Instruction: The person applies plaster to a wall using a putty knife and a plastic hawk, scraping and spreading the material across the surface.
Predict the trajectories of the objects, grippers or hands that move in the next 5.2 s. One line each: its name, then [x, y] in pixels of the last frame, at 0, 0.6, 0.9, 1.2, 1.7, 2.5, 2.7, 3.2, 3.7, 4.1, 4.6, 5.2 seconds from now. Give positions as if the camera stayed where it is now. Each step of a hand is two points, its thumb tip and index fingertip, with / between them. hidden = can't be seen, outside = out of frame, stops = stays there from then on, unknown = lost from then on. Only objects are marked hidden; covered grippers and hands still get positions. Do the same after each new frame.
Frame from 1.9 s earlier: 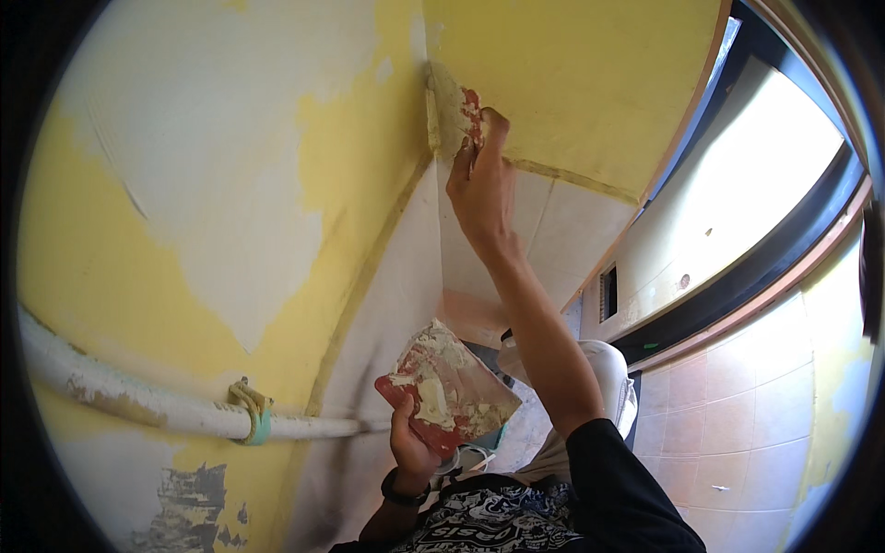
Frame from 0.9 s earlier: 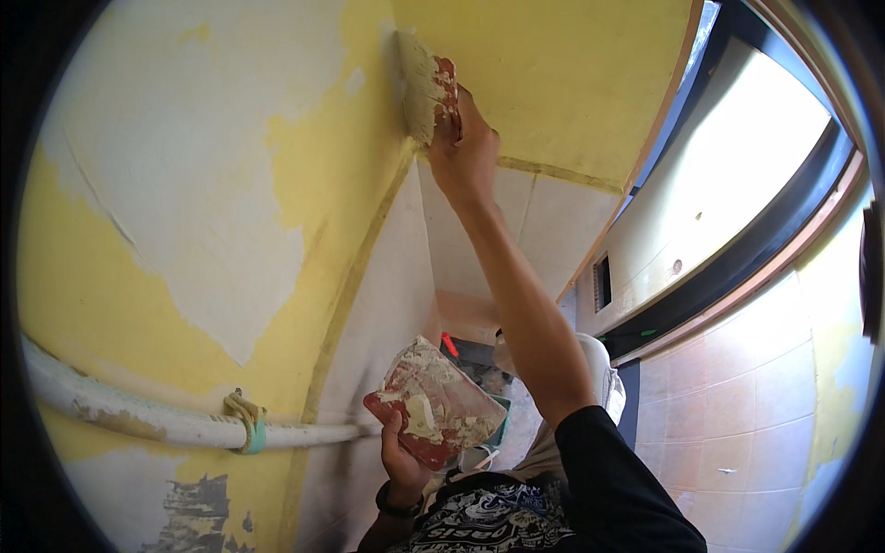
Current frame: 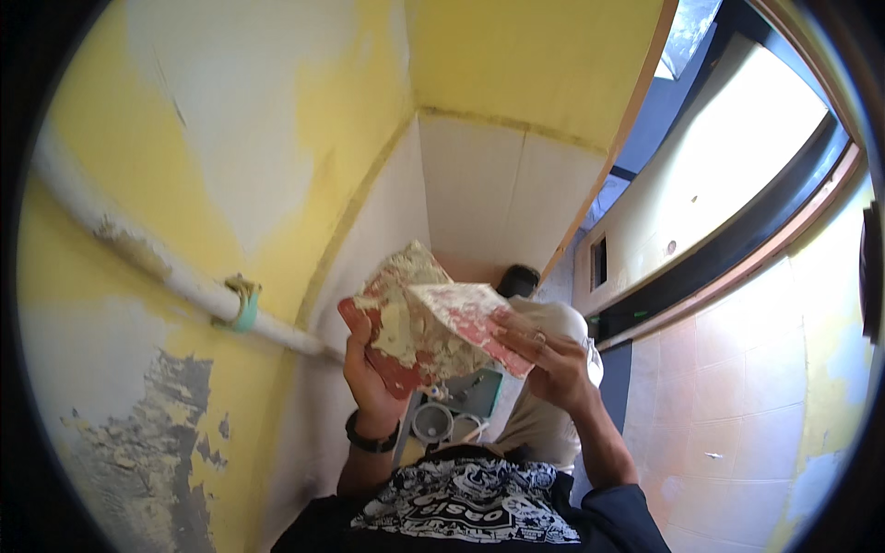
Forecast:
red plastic scraper coated in plaster: [473, 321] [535, 307] [515, 329] [478, 135] [411, 67] [440, 48] [422, 57] [517, 181] [579, 298] [578, 344] [530, 368] [572, 358]
red plastic hawk with plaster blob: [404, 321] [428, 352] [405, 333] [416, 319] [416, 355] [421, 360] [427, 366] [413, 346] [422, 357] [448, 380] [427, 349] [429, 339]
left hand: [359, 318]/[384, 288] [373, 324]/[397, 299] [372, 321]/[399, 297] [367, 320]/[390, 290] [373, 362]/[396, 336] [375, 372]/[397, 347] [381, 378]/[402, 355] [361, 351]/[385, 320] [352, 359]/[379, 314] [386, 353]/[420, 328] [381, 336]/[407, 317] [373, 327]/[396, 305]
right hand: [534, 349]/[504, 329] [555, 267]/[532, 225] [533, 297]/[504, 274] [520, 135]/[527, 112] [424, 105]/[431, 65] [458, 61]/[465, 44] [439, 69]/[446, 52] [553, 220]/[555, 182] [617, 317]/[621, 278] [609, 309]/[601, 258] [553, 340]/[531, 313] [599, 339]/[575, 310]

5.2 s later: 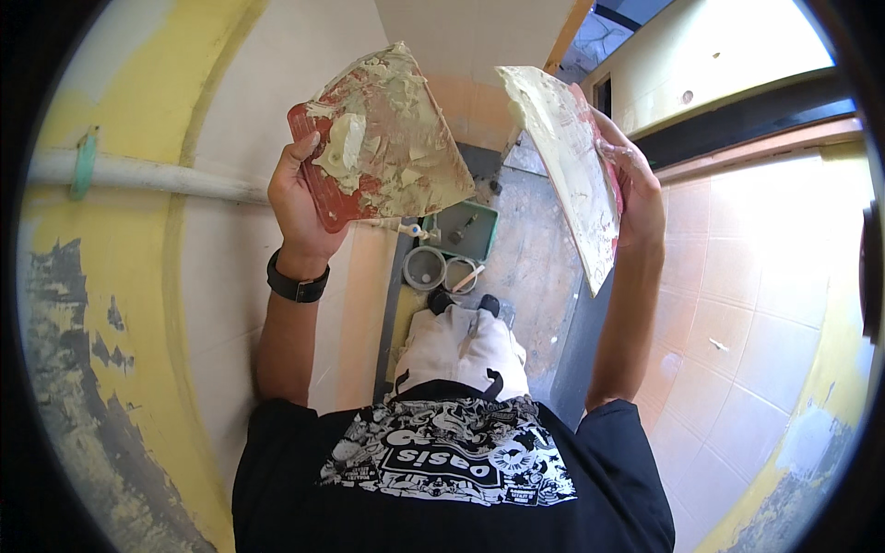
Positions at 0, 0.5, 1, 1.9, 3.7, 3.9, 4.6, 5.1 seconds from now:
red plastic scraper coated in plaster: [570, 169] [626, 202] [665, 233] outside hidden outside [514, 108] [530, 17]
red plastic hawk with plaster blob: [379, 142] [379, 133] [389, 123] [380, 130] [375, 132] [379, 120] [371, 118] [396, 149]
left hand: [305, 138]/[335, 107] [307, 127]/[336, 97] [305, 114]/[326, 81] [325, 132]/[360, 106] [325, 140]/[352, 112] [317, 131]/[341, 94] [293, 132]/[326, 92] [327, 127]/[361, 106]
right hand: [606, 147]/[574, 109] [666, 198]/[637, 144] [714, 237]/[701, 178] outside unknown

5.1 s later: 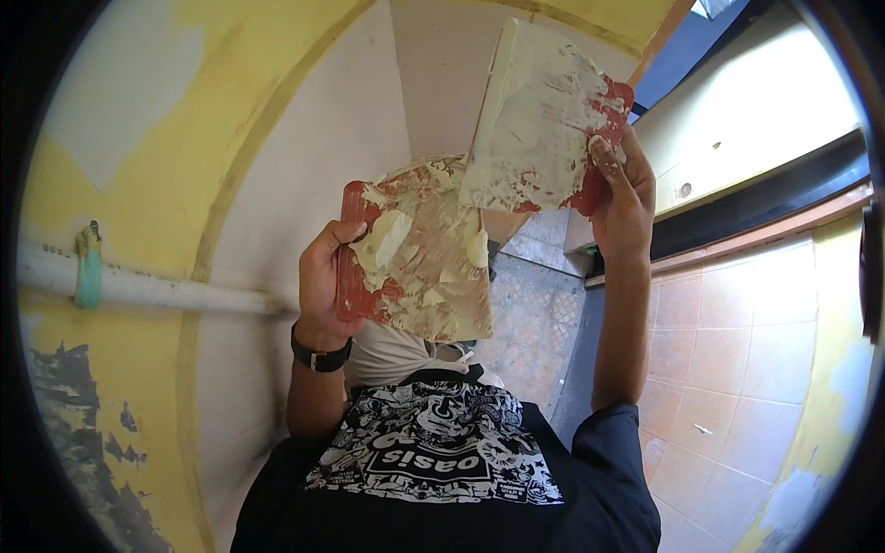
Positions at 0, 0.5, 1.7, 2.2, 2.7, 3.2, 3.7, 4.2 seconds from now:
red plastic scraper coated in plaster: [545, 124] [545, 152] outside outside outside outside outside outside
red plastic hawk with plaster blob: [416, 250] [415, 242] [402, 218] [402, 214] [407, 211] [405, 209] stops
left hand: [354, 221]/[386, 204] [361, 214]/[393, 198] [359, 217]/[386, 191] [362, 214]/[385, 188] [365, 213]/[387, 189] [363, 210]/[390, 187] [361, 207]/[386, 181] [360, 206]/[387, 179]
right hand: [605, 140]/[601, 109] [596, 166]/[593, 135] outside outside outside outside outside outside

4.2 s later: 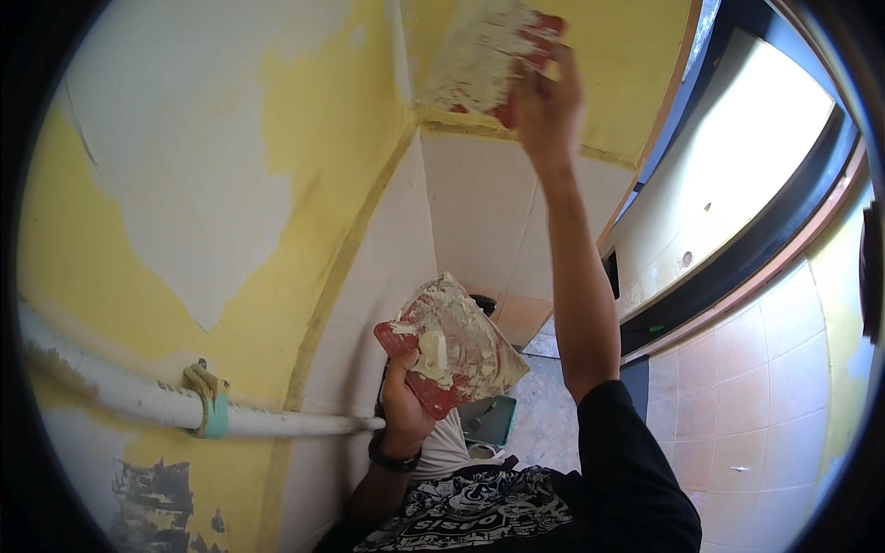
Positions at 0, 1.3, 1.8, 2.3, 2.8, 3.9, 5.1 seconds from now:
red plastic scraper coated in plaster: [489, 61] [589, 311] [562, 374] [565, 310] outside [453, 12] [583, 282]
red plastic hawk with plaster blob: [449, 346] [462, 381] [468, 371] [463, 347] [459, 342] [459, 345] [460, 326]
left hand: [412, 350]/[431, 322] [403, 360]/[431, 338] [428, 339]/[456, 336] [418, 332]/[441, 322] [420, 332]/[439, 317] [417, 330]/[443, 312] [396, 302]/[428, 284]
right hand: [519, 70]/[529, 50] [641, 284]/[643, 241] [584, 338]/[566, 309] [593, 291]/[574, 262] outside [504, 15]/outside [623, 254]/[617, 207]

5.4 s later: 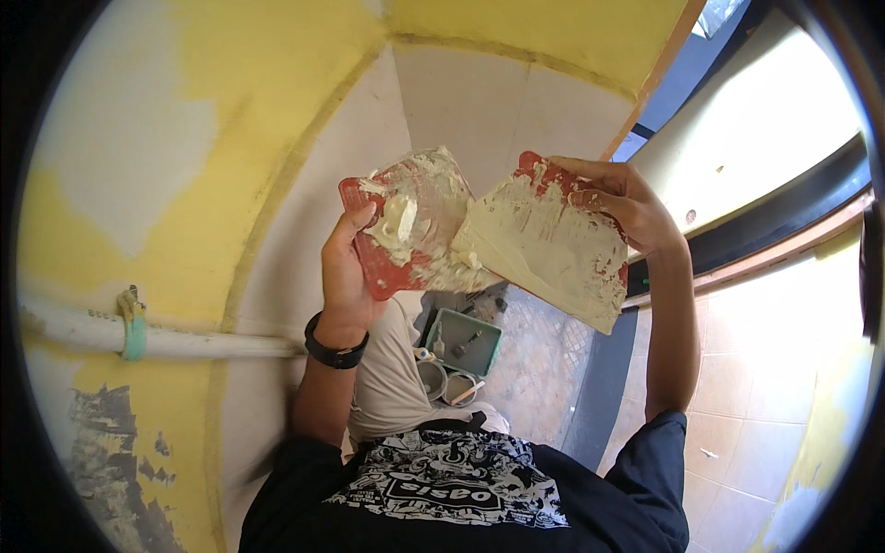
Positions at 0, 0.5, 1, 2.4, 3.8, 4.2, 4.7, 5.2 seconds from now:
red plastic scraper coated in plaster: [550, 241] outside outside hidden hidden outside [461, 228] [578, 245]
red plastic hawk with plaster blob: [413, 225] [400, 198] [412, 211] [418, 209] [416, 209] [413, 209] [392, 219] [428, 270]
left hand: [365, 204]/[393, 187] [351, 195]/[378, 163] [376, 207]/[399, 185] [383, 209]/[403, 188] [382, 207]/[406, 187] [380, 204]/[404, 182] [351, 211]/[380, 181] [368, 227]/[403, 212]
right hand: [575, 197]/[552, 161] outside outside unknown

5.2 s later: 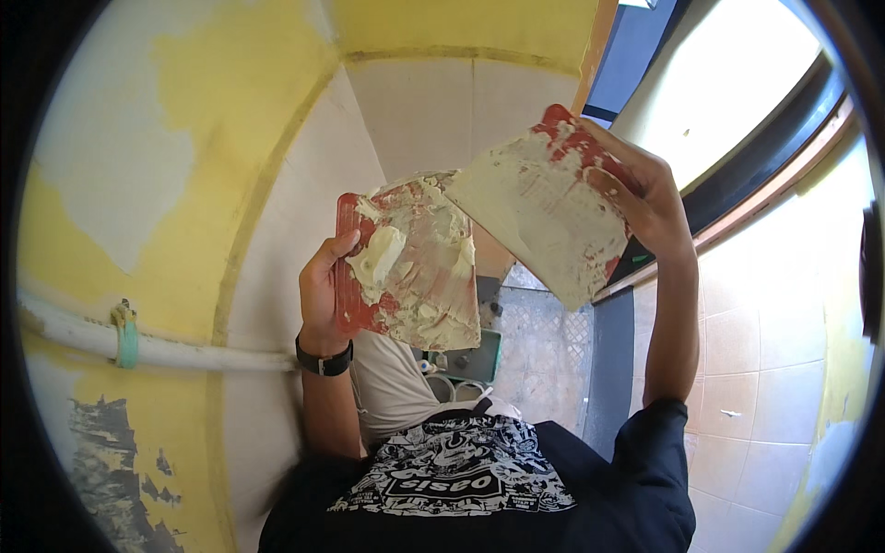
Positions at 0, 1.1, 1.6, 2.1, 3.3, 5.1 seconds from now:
red plastic scraper coated in plaster: [550, 207] outside outside outside [524, 182] hidden
red plastic hawk with plaster blob: [408, 263] [401, 226] [399, 225] [401, 225] [404, 239] [412, 232]
left hand: [343, 230]/[374, 212] [361, 222]/[383, 203] [362, 223]/[382, 203] [365, 224]/[385, 204] [343, 214]/[373, 195] [379, 226]/[397, 208]
right hand: [590, 174]/[582, 124] outside outside outside [550, 141]/[530, 97] unknown

